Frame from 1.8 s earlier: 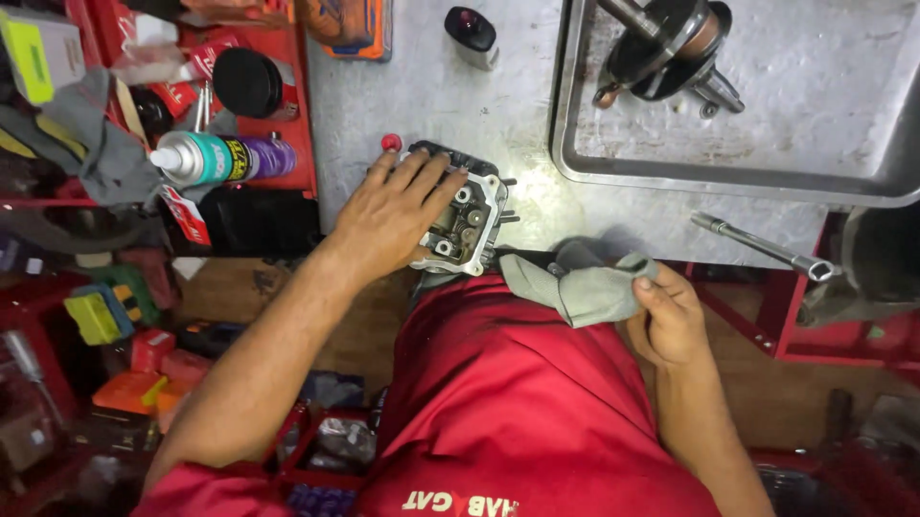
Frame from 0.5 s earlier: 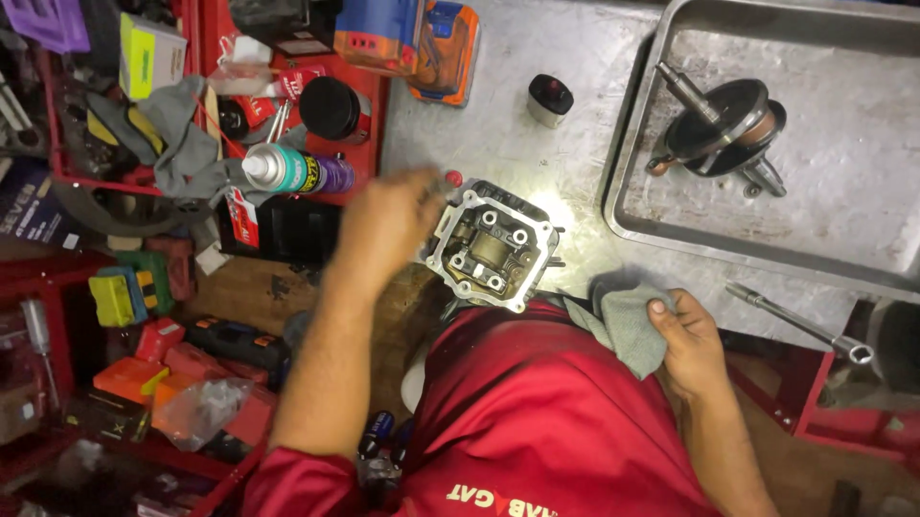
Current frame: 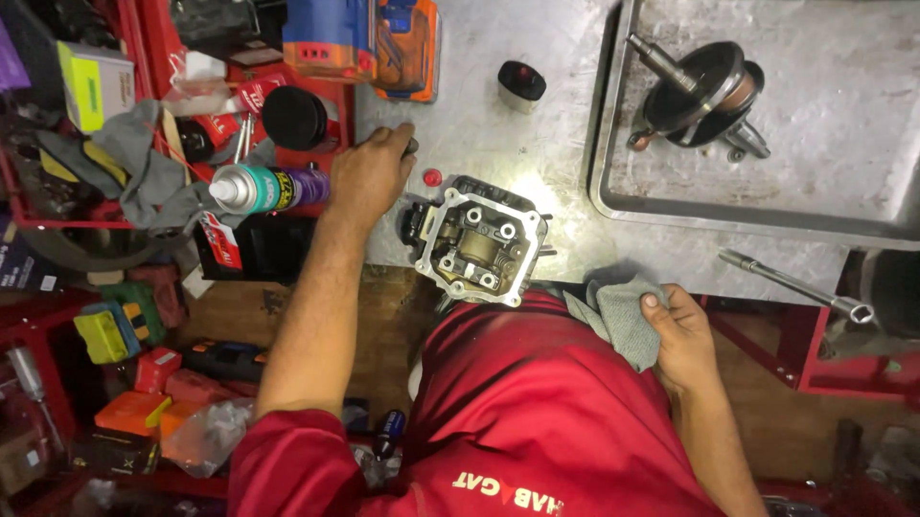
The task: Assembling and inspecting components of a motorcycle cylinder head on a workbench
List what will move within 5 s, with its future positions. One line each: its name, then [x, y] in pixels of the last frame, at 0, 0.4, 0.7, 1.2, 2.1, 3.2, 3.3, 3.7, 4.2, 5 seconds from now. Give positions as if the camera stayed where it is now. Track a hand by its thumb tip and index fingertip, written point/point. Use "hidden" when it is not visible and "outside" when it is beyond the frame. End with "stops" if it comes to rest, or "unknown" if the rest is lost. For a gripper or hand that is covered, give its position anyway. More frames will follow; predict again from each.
motorcycle cylinder head: [477, 244] [491, 246] [484, 252] [414, 320] [468, 306] [501, 296] [501, 287] [510, 263] [515, 253] [512, 241]
grey wiping cloth: [621, 316] [621, 334] [631, 321] [644, 270] [560, 350] [611, 262] [614, 258] [632, 261] stops
left hand: [410, 161]/[411, 131] [470, 286]/[512, 213] [468, 293]/[501, 223] [407, 352]/[349, 289] [392, 321]/[368, 267] [475, 350]/[426, 234] [491, 339]/[437, 233] [505, 302]/[532, 239] [540, 259]/[559, 255] [467, 274]/[494, 250]
right hand: [649, 297]/[647, 302] [637, 337]/[615, 316] [636, 320]/[630, 303] [641, 265]/[648, 243] [571, 339]/[567, 317] [540, 296]/[553, 286] [537, 299]/[548, 286] [592, 253]/[524, 245] [539, 273]/[508, 263] [532, 325]/[524, 324]

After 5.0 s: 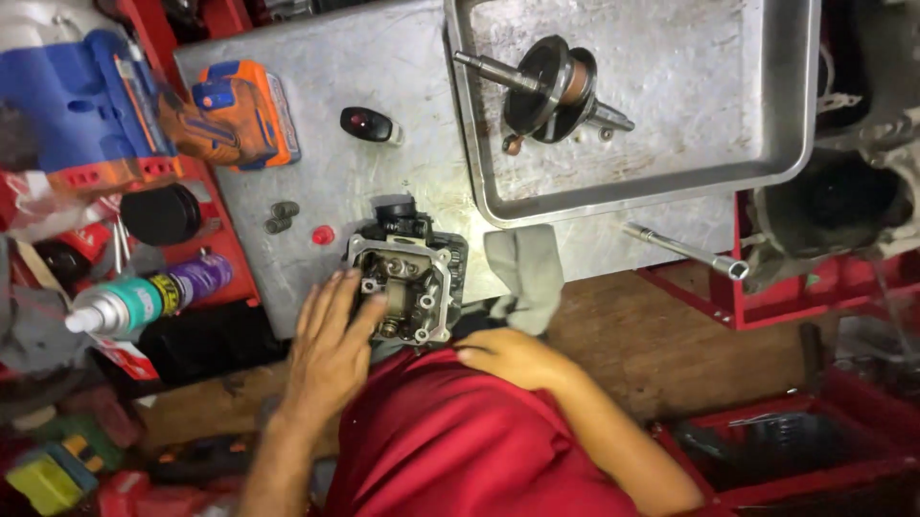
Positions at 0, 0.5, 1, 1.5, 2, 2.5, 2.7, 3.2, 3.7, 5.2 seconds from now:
motorcycle cylinder head: [407, 283] [393, 277] [395, 280] [387, 280] [386, 269] [377, 272] [364, 274] [320, 279] [379, 293] hidden
grey wiping cloth: [525, 273] [525, 273] [528, 261] [509, 240] [524, 237] [524, 237] [524, 237] [524, 237] [524, 237] hidden
left hand: [369, 331]/[386, 300] [420, 332]/[363, 267] [383, 340]/[393, 270] [384, 316]/[410, 281] [384, 322]/[407, 282] [381, 315]/[401, 277] [376, 340]/[382, 281] [375, 316]/[359, 268] [557, 366]/[560, 339] outside
right hand: [459, 355]/[456, 354] [621, 262]/[674, 232] [569, 281]/[572, 272] [463, 300]/[452, 262] [550, 207]/[556, 201] [589, 158]/[595, 146] [595, 146]/[602, 150] [568, 197]/[573, 187] [564, 343]/[557, 326] outside

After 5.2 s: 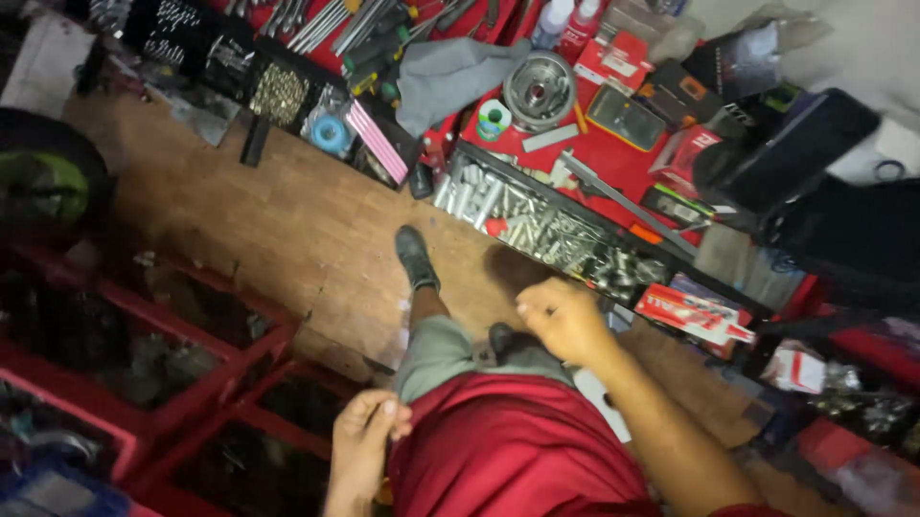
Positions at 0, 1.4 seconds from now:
left hand: [394, 402]/[398, 401] [366, 146]/[381, 141]
right hand: [527, 305]/[523, 302] [568, 101]/[568, 92]

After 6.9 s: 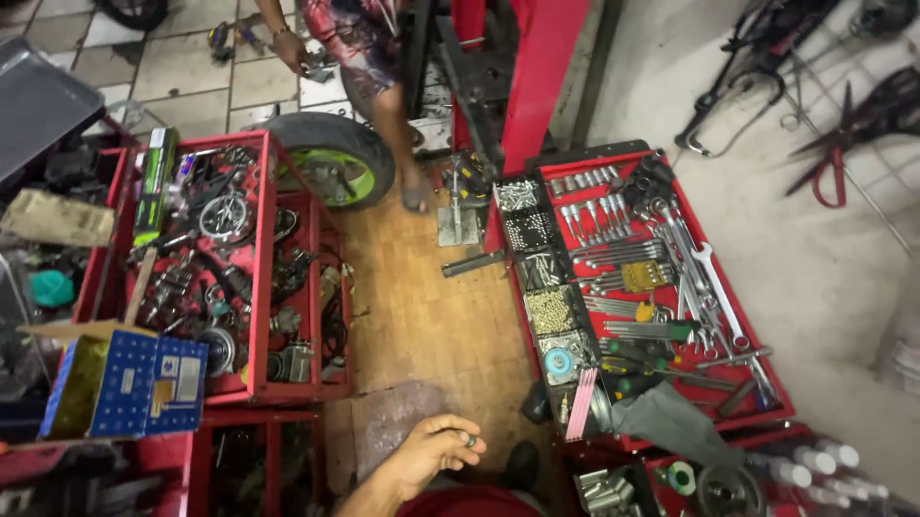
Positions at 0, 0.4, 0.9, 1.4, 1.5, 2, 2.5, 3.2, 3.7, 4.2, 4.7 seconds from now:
small round valve stem seal: [470, 441] [466, 446] [432, 469] [465, 497] [482, 506] outside outside outside outside outside outside
left hand: [467, 440]/[475, 434] [462, 444]/[469, 436] [429, 474]/[437, 461] [463, 497]/[467, 483] [479, 506]/[483, 494] outside outside outside outside outside outside

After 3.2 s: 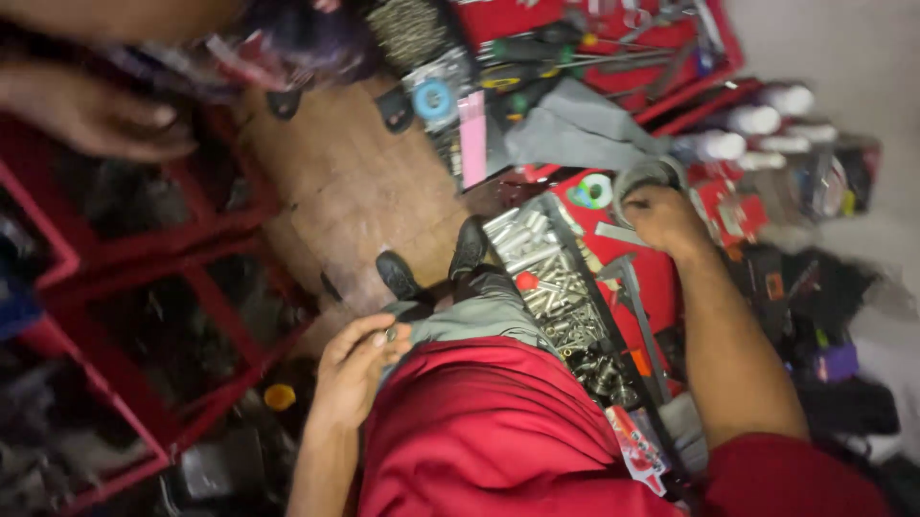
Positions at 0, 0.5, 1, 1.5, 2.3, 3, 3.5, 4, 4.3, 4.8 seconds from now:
small round valve stem seal: [391, 335] [368, 351] outside outside outside outside outside outside outside outside
left hand: [385, 337]/[389, 322] [356, 359]/[365, 335] [327, 516]/[325, 487] outside outside/[300, 512] outside outside outside outside outside
right hand: [633, 208]/[626, 208] [621, 218]/[610, 218] outside outside [335, 504]/[305, 494] outside outside outside outside outside

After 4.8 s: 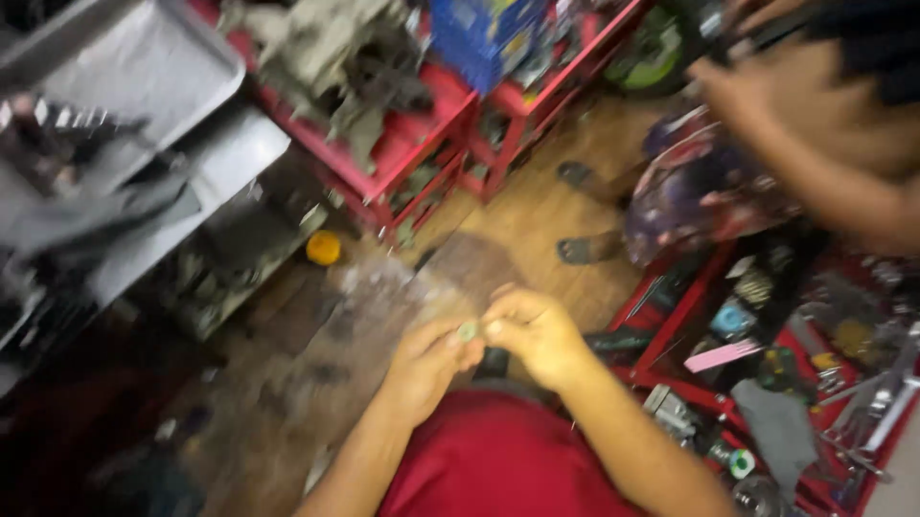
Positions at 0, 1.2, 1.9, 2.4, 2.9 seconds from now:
small round valve stem seal: [467, 332] [474, 345] [472, 351] [464, 344] [441, 342]
left hand: [460, 341]/[471, 329] [473, 351]/[481, 341] [472, 352]/[480, 353] [455, 346]/[468, 340] [435, 345]/[443, 334]
right hand: [486, 329]/[486, 324] [473, 353]/[476, 342] [469, 356]/[471, 347] [475, 355]/[477, 337] [449, 349]/[448, 331]

